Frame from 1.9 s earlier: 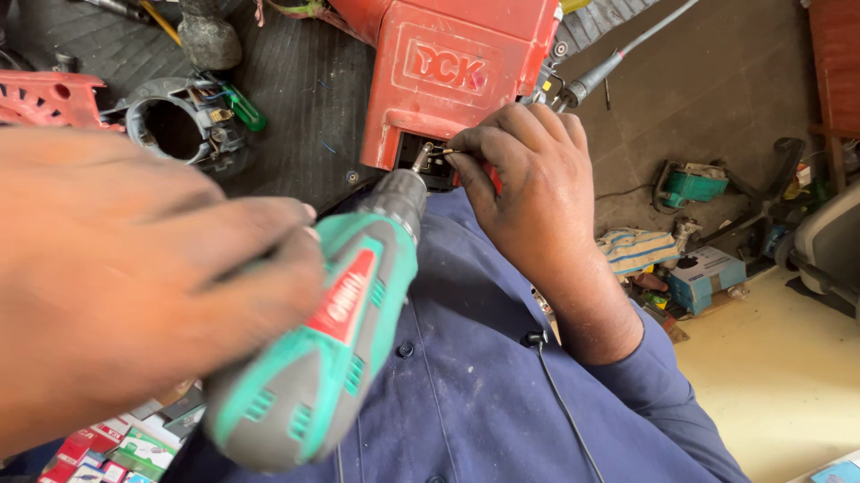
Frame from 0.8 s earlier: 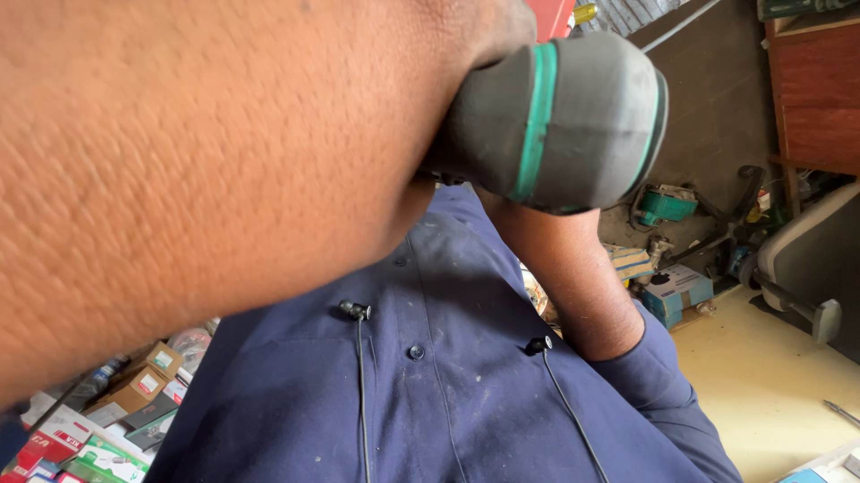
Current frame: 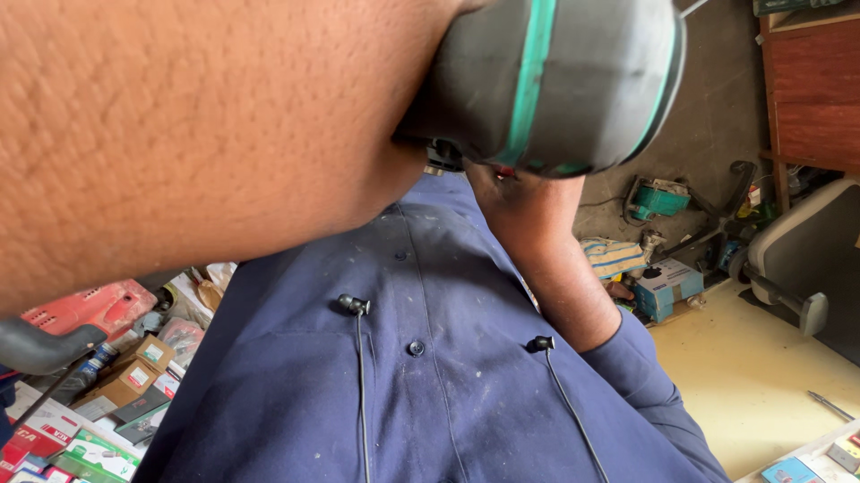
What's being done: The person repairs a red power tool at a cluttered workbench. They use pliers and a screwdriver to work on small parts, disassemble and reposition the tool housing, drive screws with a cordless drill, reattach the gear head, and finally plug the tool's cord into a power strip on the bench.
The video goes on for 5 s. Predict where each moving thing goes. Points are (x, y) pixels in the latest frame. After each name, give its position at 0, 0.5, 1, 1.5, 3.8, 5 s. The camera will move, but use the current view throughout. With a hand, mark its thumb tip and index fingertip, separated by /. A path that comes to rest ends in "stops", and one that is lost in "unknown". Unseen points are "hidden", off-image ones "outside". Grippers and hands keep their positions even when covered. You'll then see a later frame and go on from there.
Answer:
green and grey cordless drill: (551, 81) (550, 82) (469, 84) (452, 82) outside hidden
left hand: (390, 140)/(424, 92) (389, 151)/(448, 87) (362, 151)/(376, 98) (309, 105)/(292, 74) outside (423, 108)/(438, 84)
right hand: (467, 151)/(480, 127) (460, 145)/(486, 123) (427, 153)/(449, 121) (459, 131)/(466, 120) (466, 101)/(476, 92) (450, 95)/(456, 91)

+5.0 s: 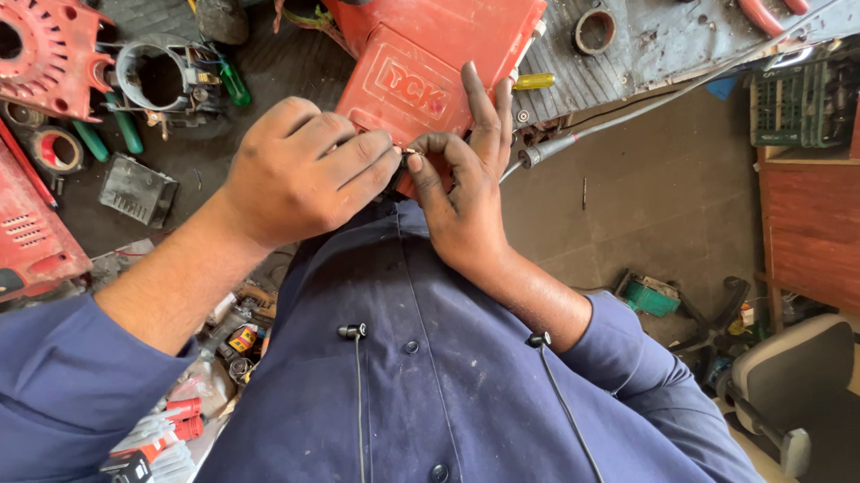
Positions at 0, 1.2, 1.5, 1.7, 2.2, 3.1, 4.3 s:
left hand: (377, 162)/(390, 145) (381, 167)/(368, 152) (391, 172)/(389, 154) (386, 164)/(381, 165) (377, 181)/(388, 157) (376, 168)/(362, 163) (362, 167)/(355, 154)
right hand: (415, 158)/(421, 156) (415, 163)/(422, 157) (416, 159)/(423, 153) (416, 165)/(424, 157) (415, 164)/(423, 151) (390, 176)/(397, 156) (395, 179)/(399, 164)

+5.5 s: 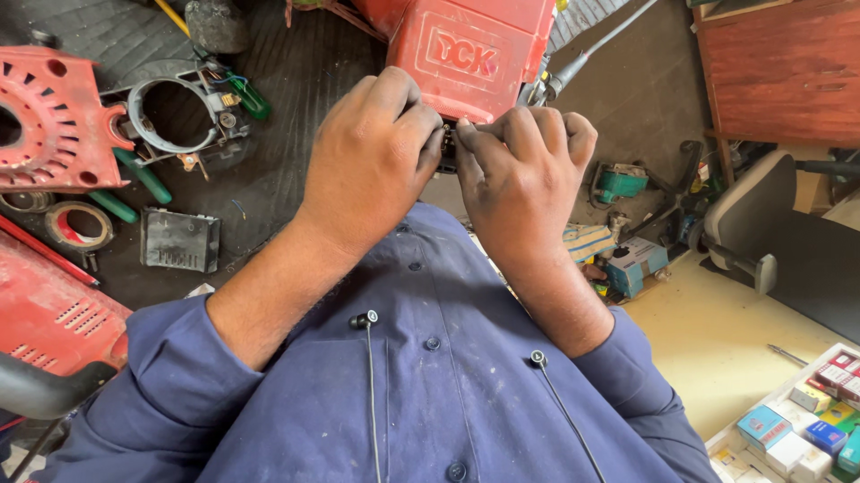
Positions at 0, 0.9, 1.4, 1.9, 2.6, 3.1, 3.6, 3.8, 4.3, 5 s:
green and grey cordless drill: hidden hidden hidden hidden (233, 167) (222, 198) (269, 213) (286, 217) (310, 225) (357, 221)

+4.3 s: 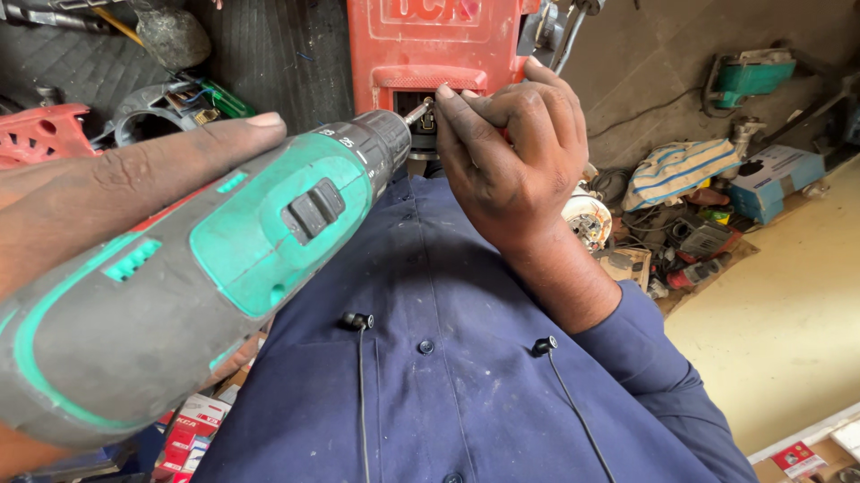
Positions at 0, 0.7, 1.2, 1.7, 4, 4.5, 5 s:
green and grey cordless drill: (215, 268) (231, 275) (292, 286) (339, 279) hidden hidden outside
left hand: (262, 311)/(257, 131) (315, 270)/(289, 100) (357, 232)/(309, 75) (360, 228)/(307, 104) unknown
right hand: (443, 103)/(444, 97) (450, 108)/(442, 88) (452, 124)/(444, 82) (459, 125)/(453, 94) (459, 143)/(469, 98) (512, 100)/(501, 67) (520, 54)/(496, 34)

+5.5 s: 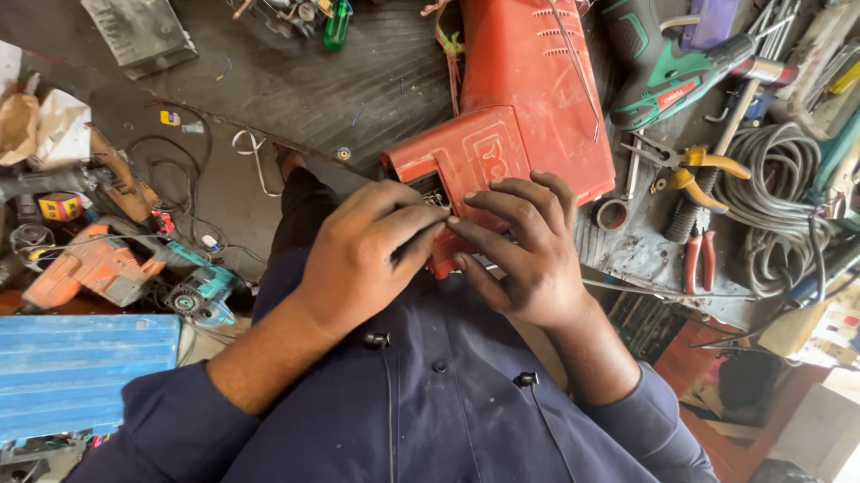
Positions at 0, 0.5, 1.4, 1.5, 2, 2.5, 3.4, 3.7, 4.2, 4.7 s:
left hand: (436, 231)/(438, 208) (408, 242)/(431, 222) (433, 239)/(424, 214) (436, 241)/(423, 219) (426, 229)/(418, 218) (413, 240)/(420, 221) (407, 257)/(421, 228) (395, 236)/(418, 213) (385, 154)/(393, 116) (458, 179)/(468, 143)
right hand: (461, 257)/(458, 222) (446, 269)/(450, 227) (436, 282)/(451, 224) (437, 281)/(451, 225) (434, 277)/(448, 221) (430, 290)/(445, 220) (430, 288)/(455, 226) (443, 289)/(486, 275) (468, 287)/(521, 270) (461, 279)/(489, 259)

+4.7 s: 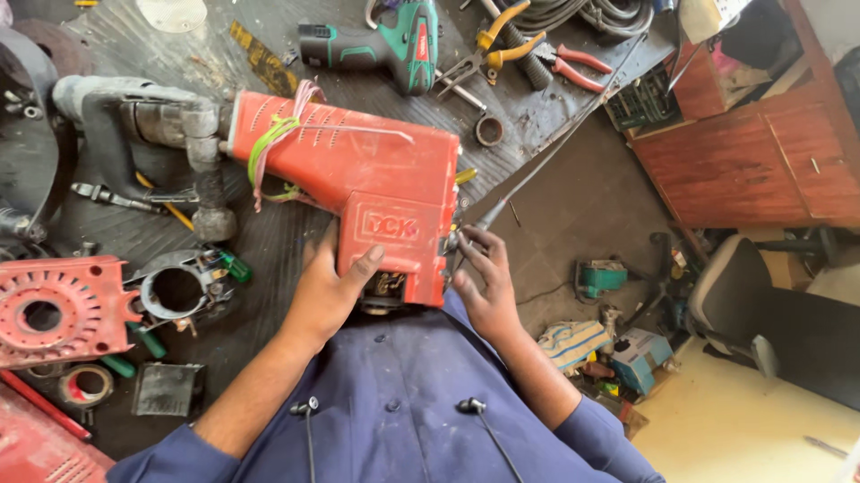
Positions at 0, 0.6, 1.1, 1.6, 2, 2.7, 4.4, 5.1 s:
red DCK power tool: (356, 164) (356, 164) (356, 164) (356, 164) (349, 159) (365, 121) (367, 122) (376, 120)
left hand: (378, 248)/(363, 215) (415, 182)/(392, 167) (404, 258)/(356, 218) (406, 254)/(361, 212) (373, 203)/(323, 132) (376, 106)/(379, 49) (455, 140)/(403, 112) (403, 167)/(362, 125)
right hand: (458, 274)/(461, 239) (480, 244)/(449, 202) (476, 236)/(452, 219) (467, 238)/(458, 228) (444, 239)/(477, 140) (443, 209)/(488, 101) unknown

